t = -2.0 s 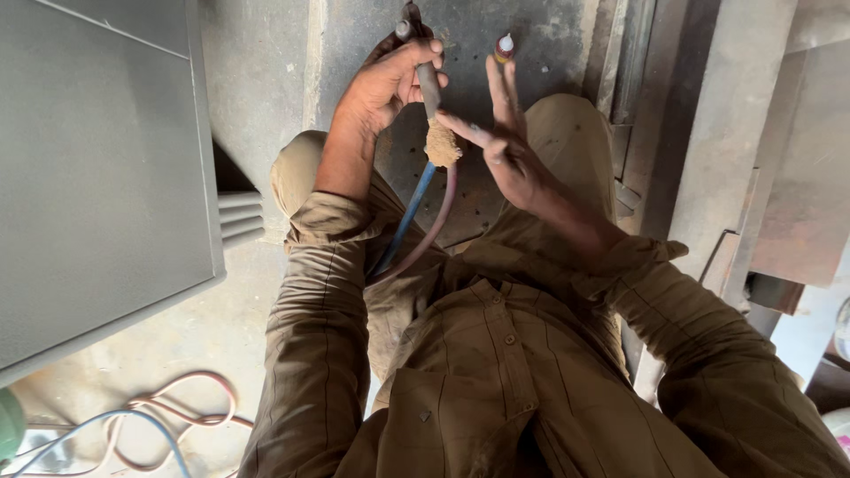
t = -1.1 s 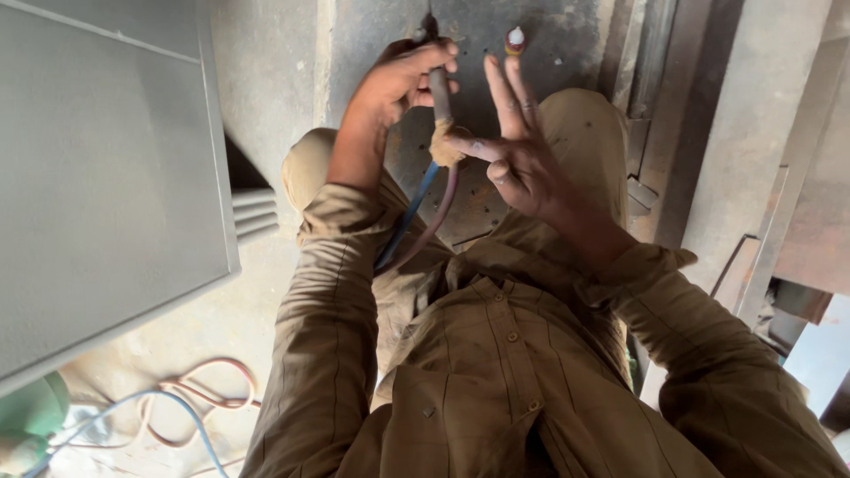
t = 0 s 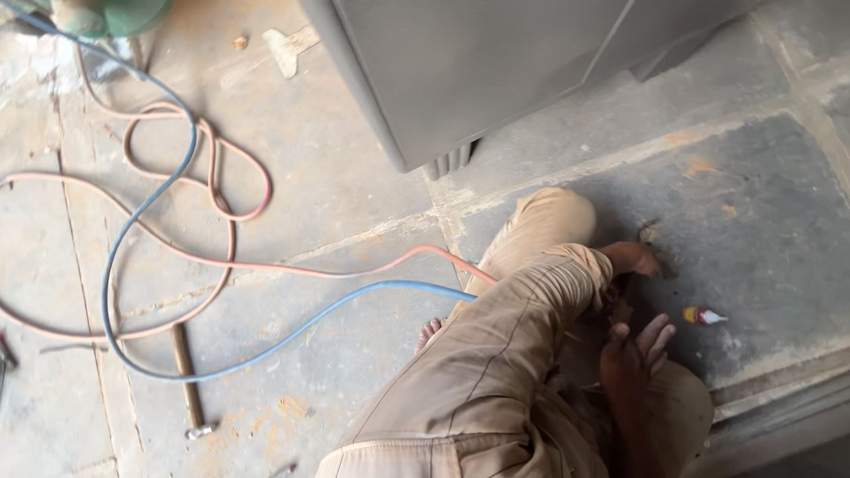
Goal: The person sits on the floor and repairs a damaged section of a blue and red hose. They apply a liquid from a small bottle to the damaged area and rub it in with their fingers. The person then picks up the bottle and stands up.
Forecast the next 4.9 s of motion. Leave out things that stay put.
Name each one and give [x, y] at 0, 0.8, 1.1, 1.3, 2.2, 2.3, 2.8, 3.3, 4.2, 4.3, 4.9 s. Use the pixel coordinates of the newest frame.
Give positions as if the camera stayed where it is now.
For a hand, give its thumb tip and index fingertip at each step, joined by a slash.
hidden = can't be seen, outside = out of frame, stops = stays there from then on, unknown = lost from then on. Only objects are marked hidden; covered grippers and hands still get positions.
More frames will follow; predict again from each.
brass gas torch with red and blue hoses: [622, 305] [634, 304] [639, 304] [644, 307] [677, 321] [684, 319] [733, 309] [714, 304] [755, 282] [739, 297] [673, 304]
left hand: [653, 293]/[649, 291] [544, 321]/[538, 320] [548, 312]/[578, 304] [557, 309]/[585, 298] [626, 316]/[639, 309] [643, 313]/[641, 304] [706, 290]/[702, 290] [680, 290]/[687, 288] [607, 243]/[607, 255] [616, 250]/[611, 261] [616, 293]/[683, 263]
right hand: [619, 329]/[632, 325] [641, 340]/[619, 312] [637, 336]/[627, 307] [636, 338]/[628, 305] [656, 324]/[661, 305] [663, 325]/[671, 305] [698, 318]/[728, 313] [697, 294]/[686, 282] [838, 326]/[816, 329] [806, 347]/[793, 353] [691, 347]/[673, 340]

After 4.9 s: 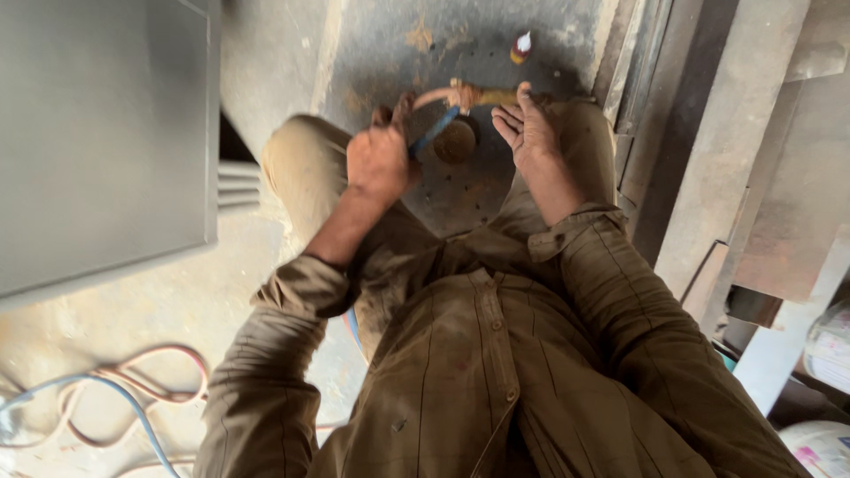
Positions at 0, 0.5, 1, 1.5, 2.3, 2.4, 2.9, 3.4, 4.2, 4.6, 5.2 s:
brass gas torch with red and blue hoses: [465, 96] [463, 96] [453, 81] [414, 89] [419, 87] [418, 87] [418, 84] [415, 82] [420, 81] [421, 79] [424, 86]
left hand: [407, 166]/[404, 86] [408, 165]/[405, 91] [393, 152]/[398, 77] [364, 154]/[363, 90] [389, 155]/[367, 90] [388, 153]/[366, 90] [396, 146]/[367, 102] [399, 143]/[375, 114] [400, 141]/[378, 115] [402, 141]/[378, 123] [400, 154]/[379, 120]
right hand: [527, 90]/[519, 94] [447, 157]/[433, 149] [430, 156]/[432, 155] [432, 155]/[431, 151] [429, 80]/[421, 75] [430, 83]/[422, 75] [438, 96]/[420, 69] [423, 115]/[416, 72] [438, 124]/[432, 68] [425, 138]/[431, 80] [424, 135]/[426, 75]

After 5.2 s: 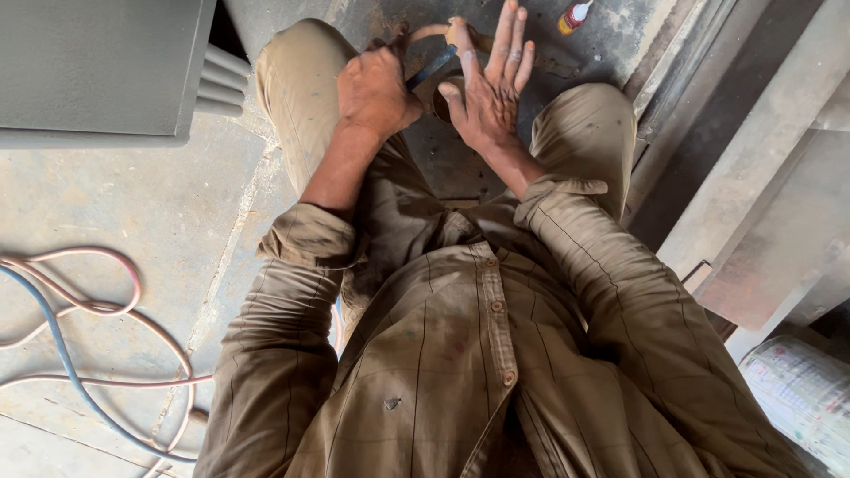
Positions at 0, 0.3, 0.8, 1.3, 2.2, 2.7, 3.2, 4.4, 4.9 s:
brass gas torch with red and blue hoses: [457, 35] [457, 38] [457, 38] [458, 34] [461, 40] [459, 39] [453, 34] hidden [478, 46]
small glue bottle with white nozzle: [574, 16] [574, 16] [574, 16] [574, 16] [573, 18] [572, 19] outside hidden hidden
left hand: [410, 105]/[394, 60] [408, 108]/[391, 45] [405, 109]/[400, 20] [403, 108]/[398, 23] [414, 104]/[404, 28] [398, 105]/[400, 25] [409, 104]/[389, 58] unknown
right hand: [445, 91]/[464, 23] [460, 75]/[472, 15] [460, 76]/[468, 22] [481, 76]/[473, 25] [522, 32]/[535, 5] [551, 35]/outside [572, 8]/outside unknown

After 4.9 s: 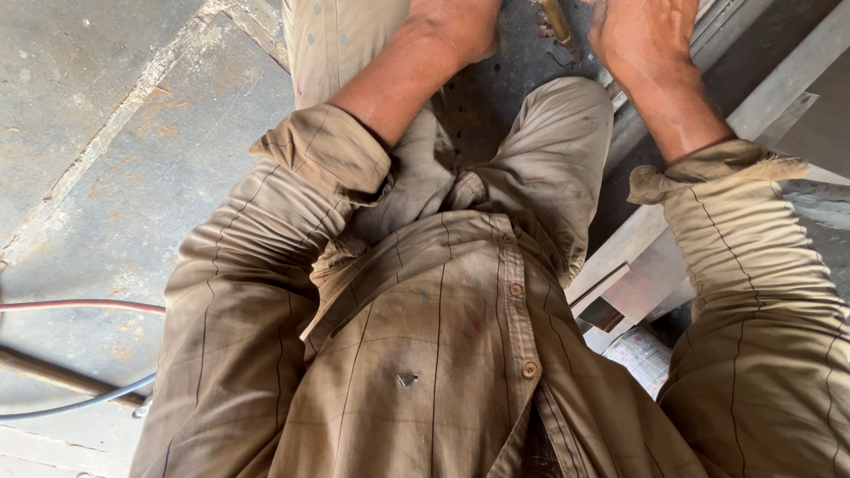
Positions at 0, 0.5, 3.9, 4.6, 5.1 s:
brass gas torch with red and blue hoses: [552, 13] [551, 10] outside stops
left hand: [485, 27]/[490, 12] [484, 26]/[490, 7] [490, 101]/[484, 84] [470, 62]/[458, 50] [473, 66]/[461, 52]

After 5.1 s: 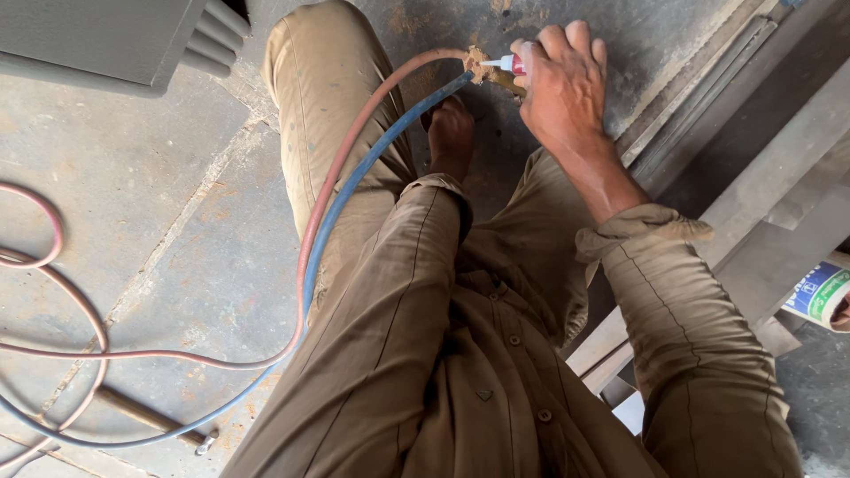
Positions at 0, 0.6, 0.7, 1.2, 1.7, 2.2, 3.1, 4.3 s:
brass gas torch with red and blue hoses: [477, 65] [477, 65] [477, 65] [477, 65] [477, 65] [477, 65] [496, 69] [494, 67]
left hand: [458, 124]/[445, 114] [454, 126]/[443, 117] [459, 130]/[447, 125] [466, 131]/[454, 122] [486, 152]/[479, 142] [520, 166]/[518, 153] [491, 36]/[484, 28] [494, 26]/[484, 27]
right hand: [527, 72]/[520, 50] [525, 74]/[522, 55] [525, 77]/[521, 57] [520, 70]/[516, 52] [526, 70]/[520, 57] [523, 67]/[522, 55] [532, 69]/[530, 51] [535, 64]/[540, 53]

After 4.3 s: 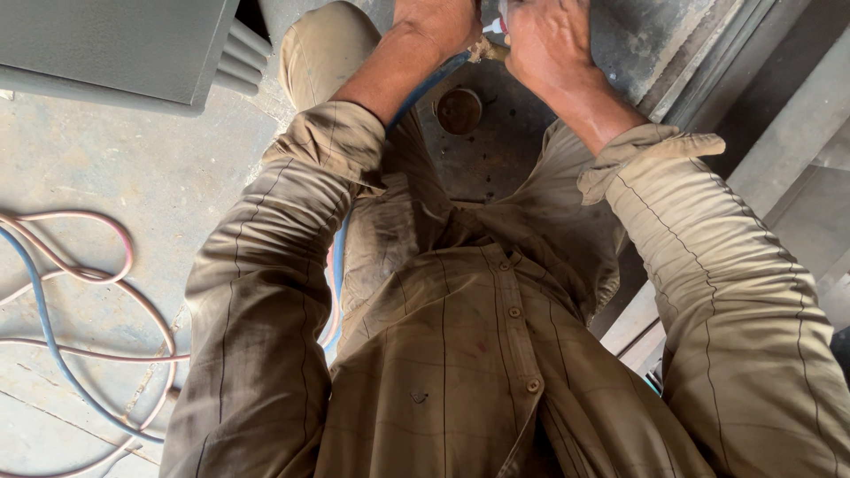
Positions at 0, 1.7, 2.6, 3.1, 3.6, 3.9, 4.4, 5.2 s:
brass gas torch with red and blue hoses: [482, 49] [484, 51] [481, 54] [473, 54] [476, 54] [468, 58] [465, 52] [470, 45]
small glue bottle with white nozzle: [503, 24] [501, 33] [504, 39] [525, 38] [544, 53] [551, 50] [556, 43] [561, 41]
left hand: [473, 9]/[465, 13] [471, 9]/[462, 17] [472, 20]/[466, 13] [455, 39]/[461, 32] [474, 49]/[465, 33] [458, 32]/[455, 29] [447, 49]/[441, 14] [468, 137]/[461, 123]
right hand: [518, 35]/[521, 24] [521, 45]/[517, 30] [524, 50]/[518, 35] [527, 49]/[525, 25] [530, 63]/[536, 33] [535, 59]/[543, 33] [541, 52]/[553, 19] [549, 51]/[563, 19]

